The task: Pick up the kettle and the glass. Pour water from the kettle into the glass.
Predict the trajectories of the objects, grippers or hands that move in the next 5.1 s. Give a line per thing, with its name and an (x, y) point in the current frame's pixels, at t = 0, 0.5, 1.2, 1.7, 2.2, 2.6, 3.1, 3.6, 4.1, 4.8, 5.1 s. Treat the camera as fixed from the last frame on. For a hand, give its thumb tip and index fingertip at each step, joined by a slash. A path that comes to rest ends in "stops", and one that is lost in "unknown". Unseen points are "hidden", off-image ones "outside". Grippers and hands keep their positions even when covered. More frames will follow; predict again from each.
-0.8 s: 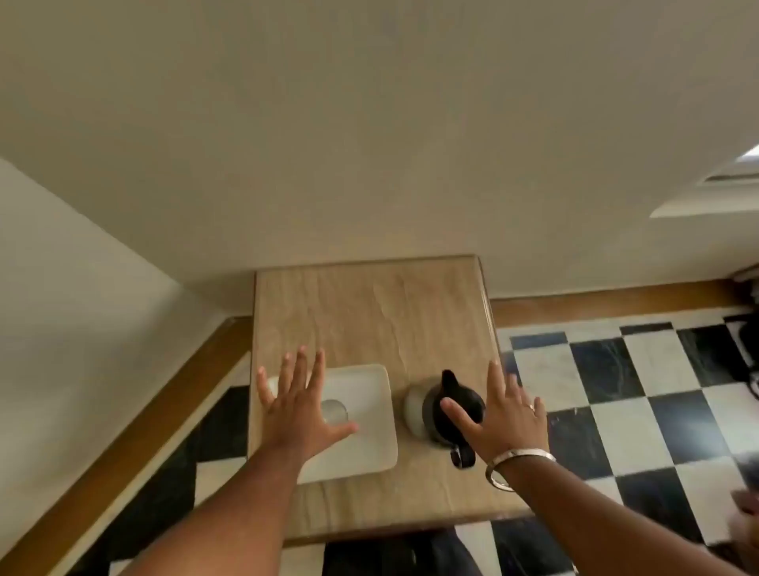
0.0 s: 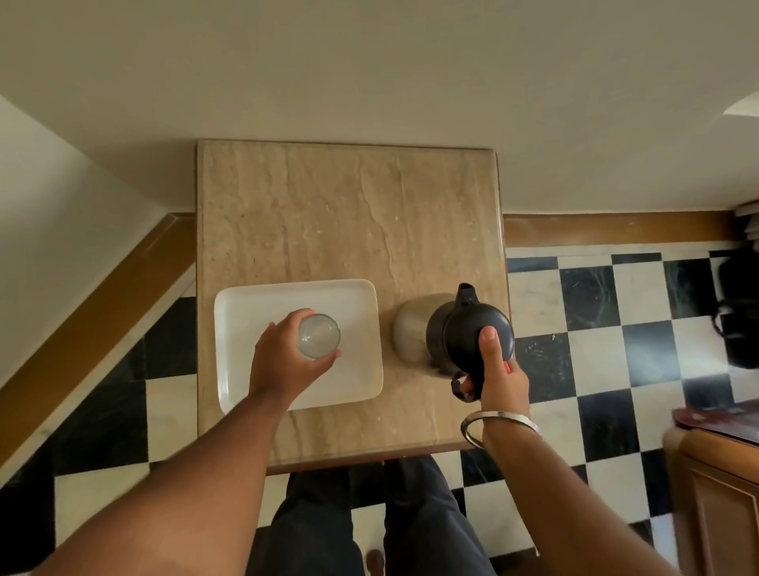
steel kettle with black lid: (451, 336) (469, 317) hidden hidden hidden hidden hidden hidden hidden hidden hidden
small clear drinking glass: (317, 336) (324, 336) (346, 287) hidden hidden hidden hidden hidden hidden hidden hidden
left hand: (343, 353)/(312, 312) (354, 353)/(322, 313) (412, 342)/(320, 219) unknown
right hand: (484, 332)/(472, 355) (483, 291)/(503, 286) unknown

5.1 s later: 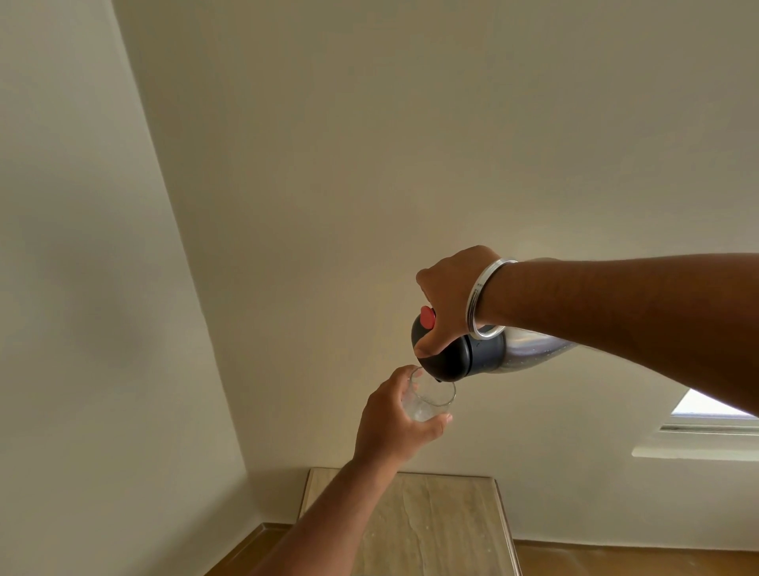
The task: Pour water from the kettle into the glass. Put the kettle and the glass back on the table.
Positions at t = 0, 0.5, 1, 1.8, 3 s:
steel kettle with black lid: (497, 337) (490, 334) (493, 342) (514, 399) outside
small clear drinking glass: (428, 394) (423, 395) (421, 396) (436, 422) outside
left hand: (453, 416)/(421, 367) (450, 416)/(417, 370) (449, 416)/(415, 370) (465, 441)/(427, 402) outside/(361, 575)
right hand: (414, 348)/(441, 303) (408, 347)/(435, 299) (410, 348)/(441, 303) (452, 338)/(486, 342) (481, 570)/outside

